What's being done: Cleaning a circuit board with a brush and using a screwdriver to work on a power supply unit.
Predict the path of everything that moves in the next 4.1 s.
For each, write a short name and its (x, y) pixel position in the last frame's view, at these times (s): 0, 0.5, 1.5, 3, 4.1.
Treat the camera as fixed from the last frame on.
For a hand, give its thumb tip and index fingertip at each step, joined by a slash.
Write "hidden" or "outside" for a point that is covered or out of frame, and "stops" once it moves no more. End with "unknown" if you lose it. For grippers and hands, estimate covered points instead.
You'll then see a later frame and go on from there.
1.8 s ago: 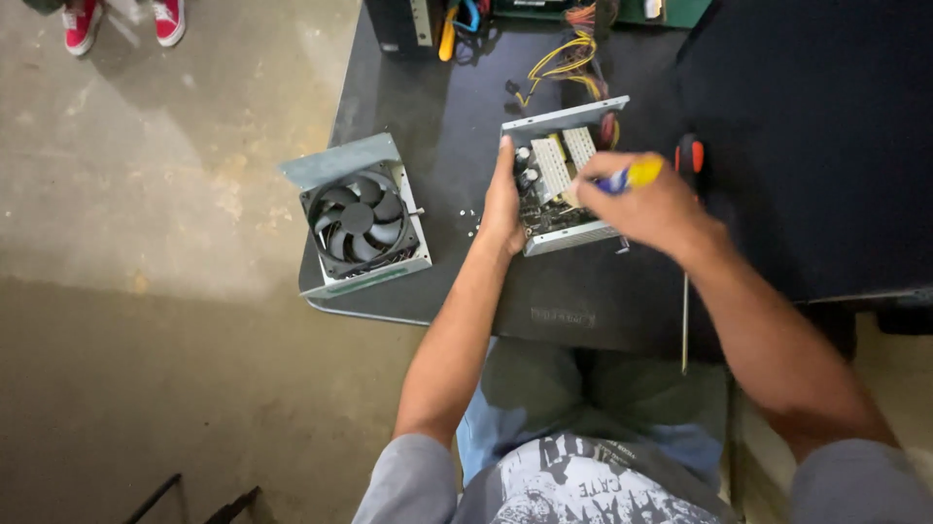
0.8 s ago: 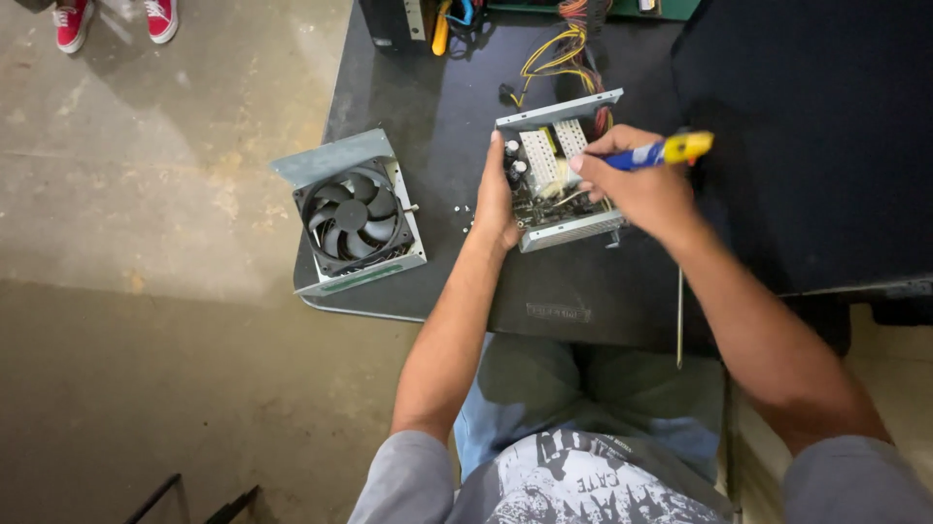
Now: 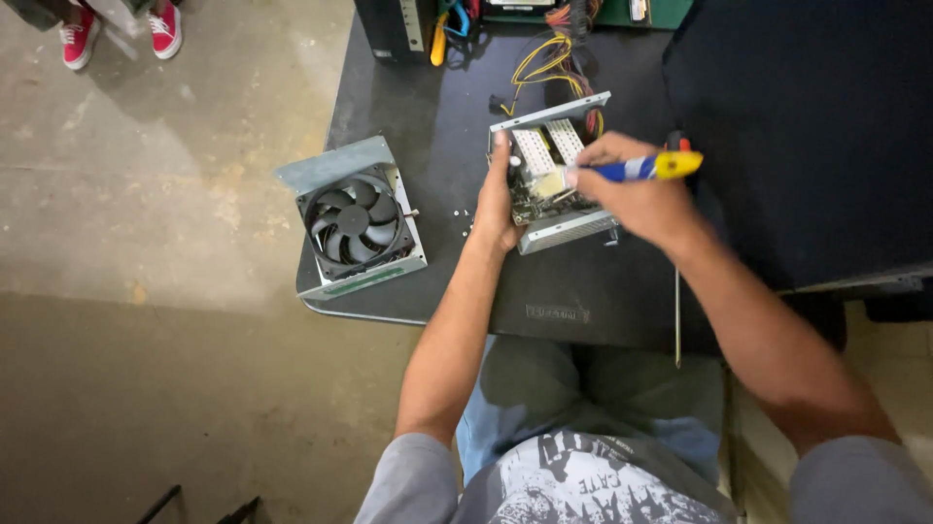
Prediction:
blue and yellow paintbrush: (618, 172) (670, 108) (594, 224) (640, 186) (663, 138)
power supply circuit board: (551, 175) (554, 180) (561, 178) (560, 183) (569, 190)
open metal power supply casing: (566, 217) (577, 220) (571, 227) (576, 225) (581, 232)
left hand: (510, 122)/(536, 141) (537, 161)/(522, 164) (537, 146)/(553, 153) (545, 148)/(541, 155) (540, 160)/(549, 159)
right hand: (573, 175)/(574, 160) (610, 96)/(606, 96) (563, 220)/(552, 202) (610, 202)/(606, 190) (621, 128)/(622, 146)

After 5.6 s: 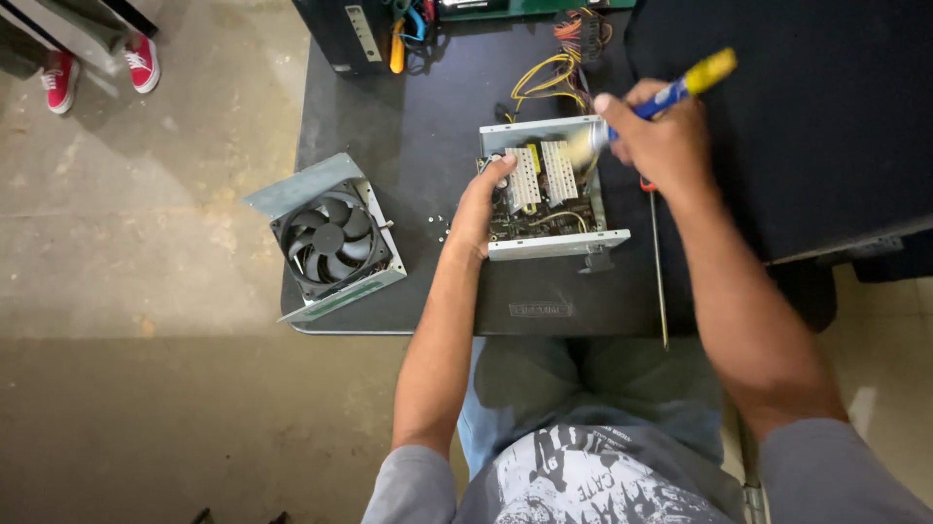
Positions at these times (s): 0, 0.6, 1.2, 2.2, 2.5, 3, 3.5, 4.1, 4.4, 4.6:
blue and yellow paintbrush: (652, 106) (650, 106) (624, 148) (660, 167) (657, 177) (662, 175) (641, 200) (631, 198) (626, 198) (619, 202)
left hand: (510, 159)/(524, 156) (515, 156)/(512, 166) (506, 157)/(502, 169) (503, 156)/(498, 165) (514, 147)/(513, 159) (515, 150)/(510, 159) (513, 155)/(509, 163) (518, 160)/(524, 152) stops
right hand: (601, 99)/(623, 129) (599, 115)/(609, 131) (584, 148)/(602, 172) (622, 164)/(622, 194) (614, 167)/(619, 193) (621, 168)/(622, 173) (588, 221)/(581, 201) (596, 219)/(591, 215) (598, 220)/(596, 217) (587, 223)/(583, 214)

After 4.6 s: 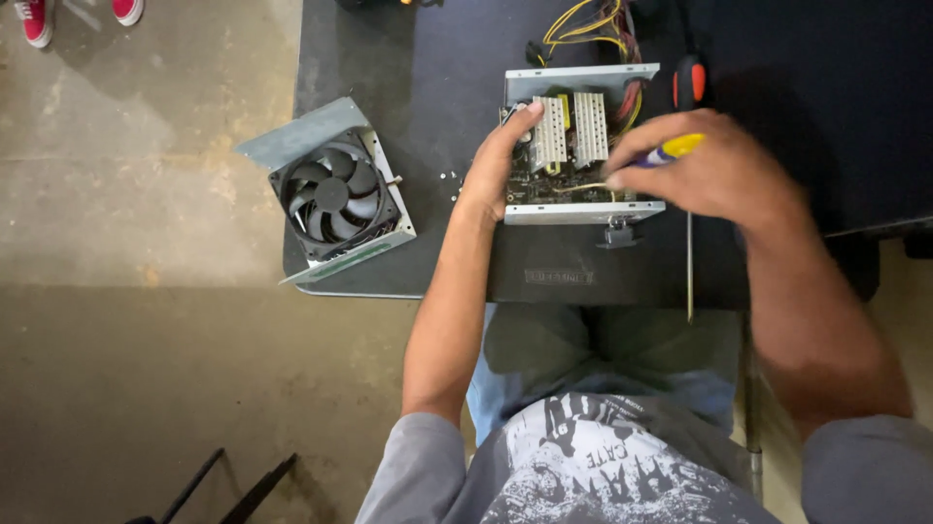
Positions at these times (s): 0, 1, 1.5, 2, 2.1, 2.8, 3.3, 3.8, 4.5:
blue and yellow paintbrush: (652, 159) (593, 161) (580, 159) (688, 93) (717, 70) (669, 21) (722, 41) (627, 67) (608, 64)
open metal power supply casing: (582, 198) (562, 210) (554, 210) (579, 196) (578, 198) (575, 197) (585, 201) stops
left hand: (538, 108)/(544, 102) (552, 94)/(539, 104) (540, 91)/(537, 111) (535, 102)/(535, 106) (532, 106)/(531, 106) (546, 126)/(547, 108) (552, 148)/(540, 92) (560, 158)/(546, 92) (565, 164)/(548, 107)
right hand: (613, 182)/(610, 171) (548, 187)/(546, 169) (557, 171)/(560, 164) (632, 104)/(633, 113) (657, 58)/(651, 65) (596, 48)/(607, 49) (624, 68)/(634, 62) (599, 84)/(617, 69) (556, 102)/(564, 90)

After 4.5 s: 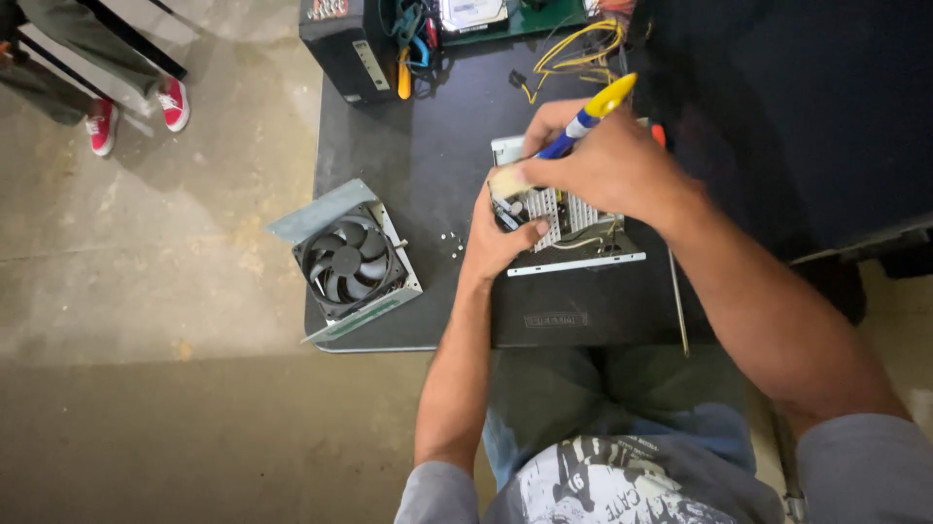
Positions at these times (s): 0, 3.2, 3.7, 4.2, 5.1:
blue and yellow paintbrush: (566, 138) hidden hidden hidden (719, 197)

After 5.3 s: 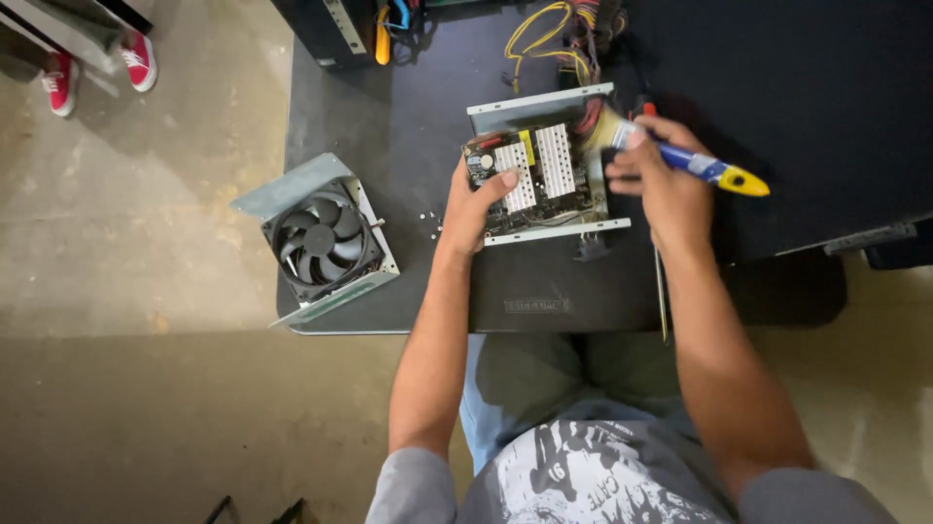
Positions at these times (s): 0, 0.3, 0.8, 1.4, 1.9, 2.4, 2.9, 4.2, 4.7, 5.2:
blue and yellow paintbrush: (679, 157) (661, 145) (615, 161) (662, 117) (639, 124) (652, 123) (650, 111) (604, 121) (612, 107) (645, 114)
power supply circuit board: (531, 175) (523, 174) (529, 176) (525, 169) (518, 170) (521, 170) (524, 165) (523, 164) (521, 165) (512, 168)
open metal power supply casing: (555, 223) (543, 219) (547, 220) (546, 214) stops
left hand: (517, 174)/(503, 136) (499, 165)/(488, 142) (514, 161)/(495, 139) (512, 152)/(494, 135) (504, 151)/(489, 137) (504, 153)/(487, 141) (505, 153)/(494, 141) (505, 150)/(492, 140) (508, 152)/(490, 141) (495, 149)/(481, 145)
right hand: (632, 137)/(634, 124) (606, 141)/(603, 135) (585, 162)/(585, 154) (610, 128)/(606, 110) (594, 130)/(593, 109) (599, 126)/(599, 106) (607, 118)/(603, 100) (581, 126)/(576, 102) (579, 116)/(574, 93) (587, 134)/(585, 122)

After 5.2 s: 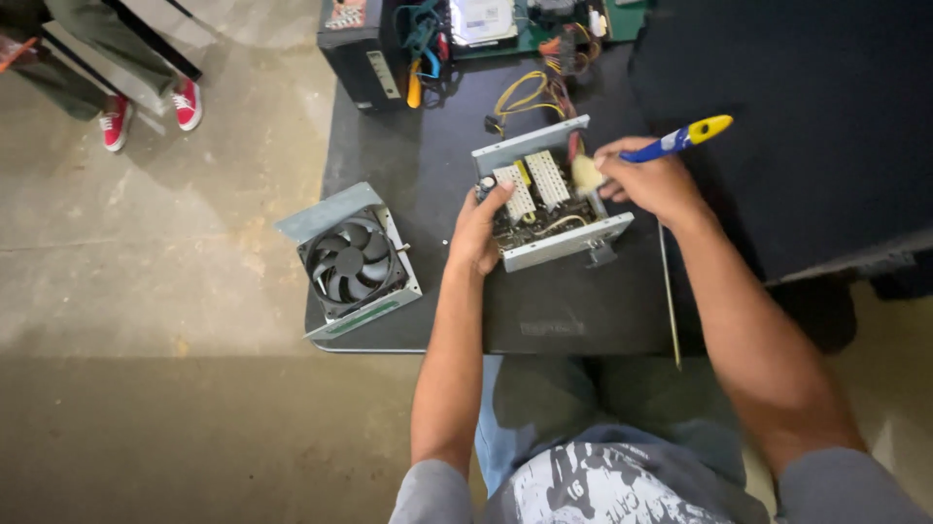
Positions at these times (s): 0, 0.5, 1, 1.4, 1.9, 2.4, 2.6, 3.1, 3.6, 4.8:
blue and yellow paintbrush: (653, 150) (664, 221) (661, 264) (641, 264) (640, 260) (692, 257) (612, 266) (632, 251) (628, 253) (605, 189)
open metal power supply casing: (561, 231) (549, 232) (553, 234) (557, 227) (553, 224) (559, 222) (556, 225) (579, 210) (578, 209) (556, 231)
left hand: (515, 179)/(502, 177) (513, 184)/(471, 187) (530, 222)/(483, 173) (525, 220)/(518, 157) (526, 213)/(521, 151) (527, 233)/(518, 196) (534, 246)/(541, 224) (578, 266)/(579, 222) (574, 247)/(573, 227) (471, 229)/(483, 215)
right hand: (600, 167)/(597, 156) (618, 192)/(617, 185) (622, 233)/(624, 213) (604, 243)/(608, 227) (601, 236)/(603, 227) (648, 231)/(629, 242) (594, 267)/(601, 263) (600, 237)/(590, 253) (600, 233)/(594, 249) (654, 298)/(669, 270)

